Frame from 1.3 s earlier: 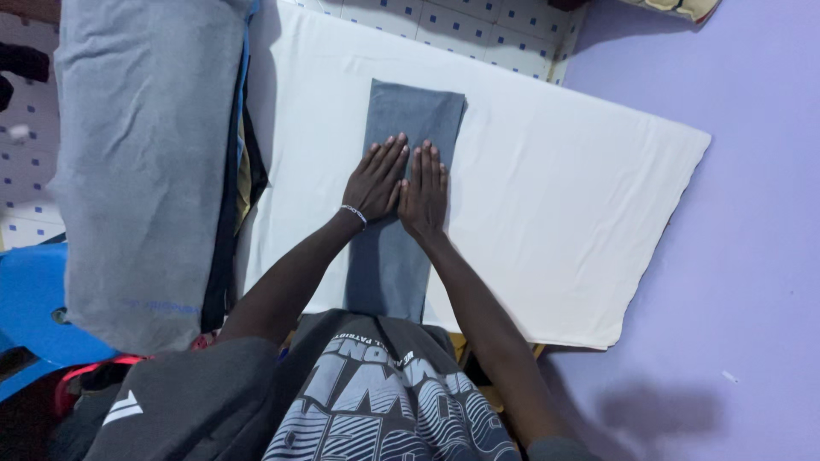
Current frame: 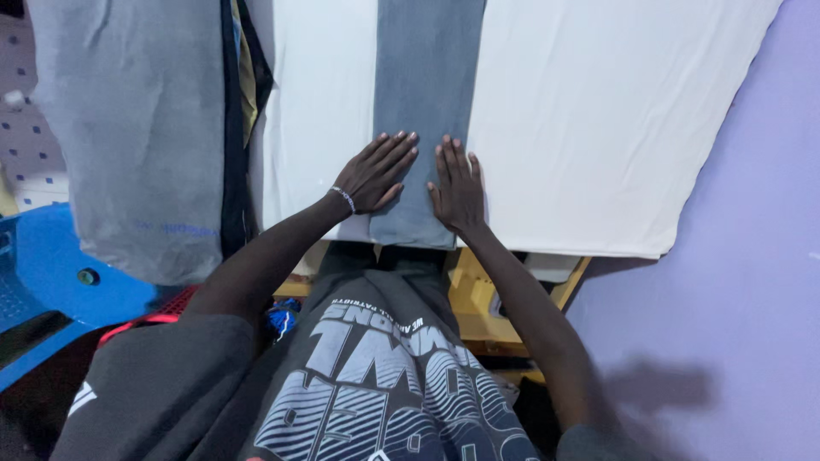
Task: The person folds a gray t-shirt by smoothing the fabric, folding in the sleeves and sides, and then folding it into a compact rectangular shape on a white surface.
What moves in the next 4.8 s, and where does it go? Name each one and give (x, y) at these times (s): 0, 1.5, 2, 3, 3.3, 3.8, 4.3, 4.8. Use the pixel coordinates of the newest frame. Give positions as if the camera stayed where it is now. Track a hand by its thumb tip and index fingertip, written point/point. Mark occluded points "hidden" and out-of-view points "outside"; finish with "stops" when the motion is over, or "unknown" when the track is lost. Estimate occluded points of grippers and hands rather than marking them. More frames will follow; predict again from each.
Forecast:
gray t-shirt: (424, 109) (420, 159) (426, 140) (427, 121) (427, 122) (430, 125) (427, 129) (427, 132)
left hand: (401, 190)/(414, 150) (367, 274)/(381, 254) (375, 248)/(369, 241) (394, 232)/(377, 227) (388, 229)/(377, 227) (375, 240)/(371, 239) (382, 248)/(369, 242) (381, 240)/(372, 238)
right hand: (431, 184)/(441, 148) (433, 267)/(433, 246) (449, 244)/(461, 236) (448, 239)/(458, 226) (447, 238)/(456, 226) (451, 233)/(456, 231) (450, 241)/(456, 234) (451, 241)/(453, 236)

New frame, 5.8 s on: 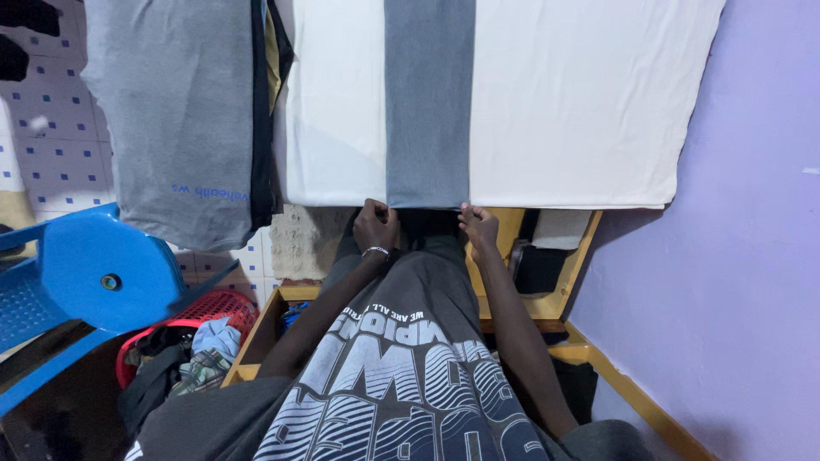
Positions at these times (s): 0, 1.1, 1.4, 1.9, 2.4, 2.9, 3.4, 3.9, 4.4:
gray t-shirt: (429, 93) (414, 88) (415, 89) (419, 88) (416, 98) (408, 110) (408, 111) (409, 104) (414, 99)
left hand: (391, 209)/(383, 211) (413, 183)/(422, 147) (411, 216)/(433, 189) (405, 236)/(436, 218) (413, 259)/(431, 244) (424, 249)/(442, 233) (434, 244)/(445, 230) (442, 231)/(444, 219) (436, 226)/(443, 214)
right hand: (464, 204)/(463, 209) (420, 180)/(436, 152) (426, 203)/(444, 176) (429, 230)/(453, 205) (469, 245)/(470, 242) (448, 232)/(453, 231) (450, 231)/(454, 228) (457, 230)/(459, 224) (477, 202)/(472, 199)

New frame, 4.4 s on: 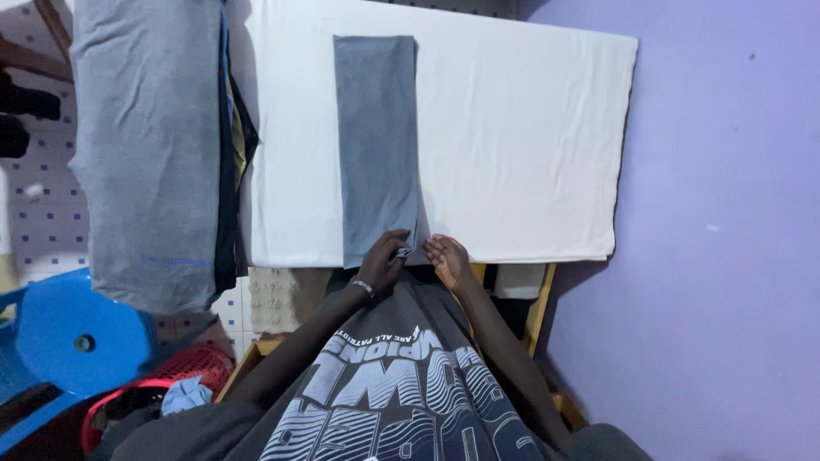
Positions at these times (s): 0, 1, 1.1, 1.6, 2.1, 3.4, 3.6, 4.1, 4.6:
gray t-shirt: (378, 149) (365, 122) (374, 123) (392, 194) (394, 155) (391, 194) (389, 201) (385, 193) (381, 192)
left hand: (401, 256)/(406, 244) (345, 236)/(365, 213) (329, 249)/(346, 223) (263, 229)/(260, 221) (301, 105)/(300, 102) (290, 204)/(281, 206) (292, 218)/(278, 214) (358, 203)/(364, 175) (354, 198)/(353, 167)
right hand: (439, 239)/(435, 237) (397, 32)/(390, 37) (415, 33)/(406, 36) (531, 165)/(526, 166) (519, 143)/(513, 144) (495, 228)/(496, 231) (489, 230)/(493, 234) (410, 206)/(420, 183) (413, 196)/(430, 170)

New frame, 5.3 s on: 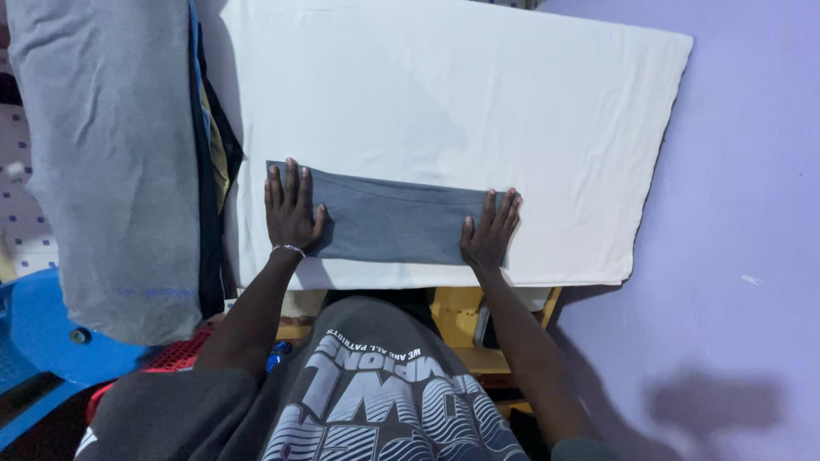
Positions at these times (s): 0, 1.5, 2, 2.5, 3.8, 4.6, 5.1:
gray t-shirt: (391, 220) (405, 230) (410, 231) (414, 231) (442, 229) (437, 230) (433, 226)
left hand: (321, 203)/(304, 167) (307, 252)/(305, 256) (307, 249)/(306, 249) (313, 225)/(300, 222) (388, 232)/(383, 201) (383, 230)/(382, 195) (402, 238)/(396, 196)
right hand: (469, 216)/(494, 190) (335, 297)/(335, 269) (341, 286)/(351, 258) (359, 248)/(366, 231) (383, 213)/(382, 204) (408, 200)/(413, 185) (399, 264)/(422, 245)

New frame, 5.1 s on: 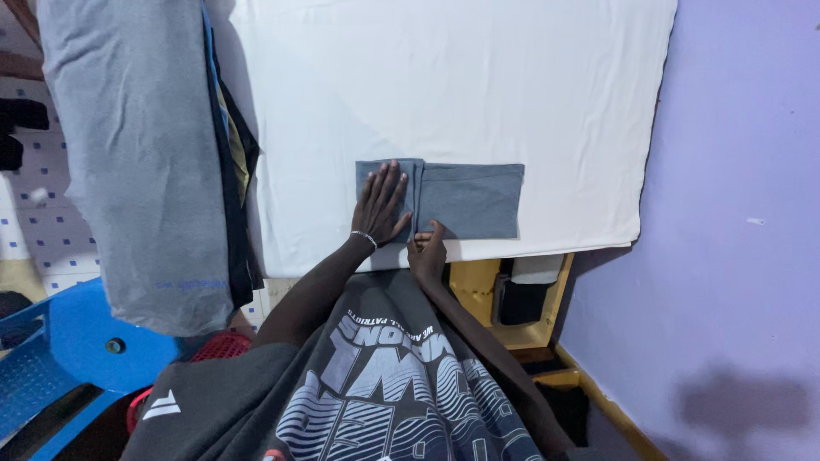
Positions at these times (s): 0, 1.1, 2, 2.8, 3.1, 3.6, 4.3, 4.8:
gray t-shirt: (438, 200) (439, 192) (440, 198) (436, 199) (436, 203) (460, 214) (468, 211) (469, 206)
left hand: (410, 213)/(401, 172) (383, 194)/(380, 162) (385, 197)/(376, 162) (369, 200)/(363, 203) (374, 204)/(364, 206) (434, 220)/(416, 209) (429, 228)/(430, 199) (441, 210)/(440, 179)
right hand: (409, 241)/(430, 222) (386, 193)/(398, 164) (388, 196)/(402, 167) (378, 221)/(397, 193) (385, 220)/(399, 194) (437, 199)/(412, 206) (461, 204)/(460, 199) (443, 210)/(456, 185)

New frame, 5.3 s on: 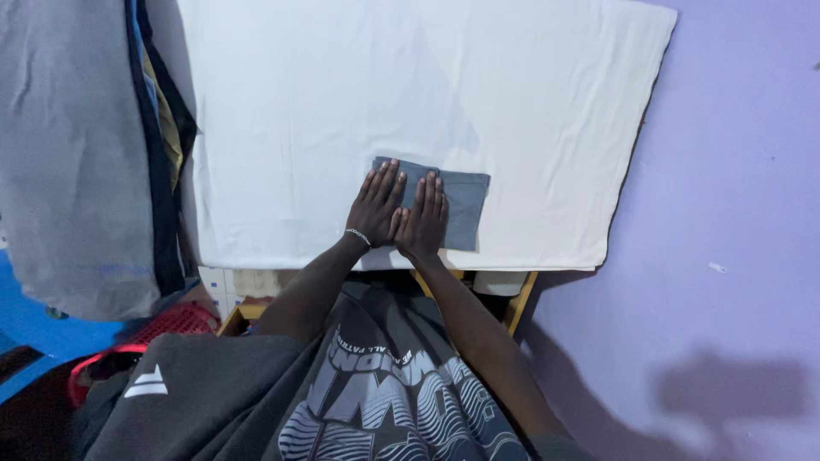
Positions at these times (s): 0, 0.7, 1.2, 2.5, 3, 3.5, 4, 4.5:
gray t-shirt: (429, 206) (434, 206) (439, 206) (358, 190) (362, 192) (375, 187) (394, 192) (394, 196)
left hand: (401, 208)/(400, 171) (402, 220)/(383, 186) (412, 214)/(387, 210) (325, 201)/(309, 180) (329, 205)/(307, 174) (377, 233)/(370, 189) (378, 218)/(360, 204) (377, 232)/(354, 224)
right hand: (404, 208)/(425, 179) (438, 218)/(474, 205) (468, 218)/(490, 219) (412, 206)/(424, 204) (326, 205)/(350, 179) (380, 190)/(366, 203) (402, 213)/(408, 200) (396, 233)/(424, 220)

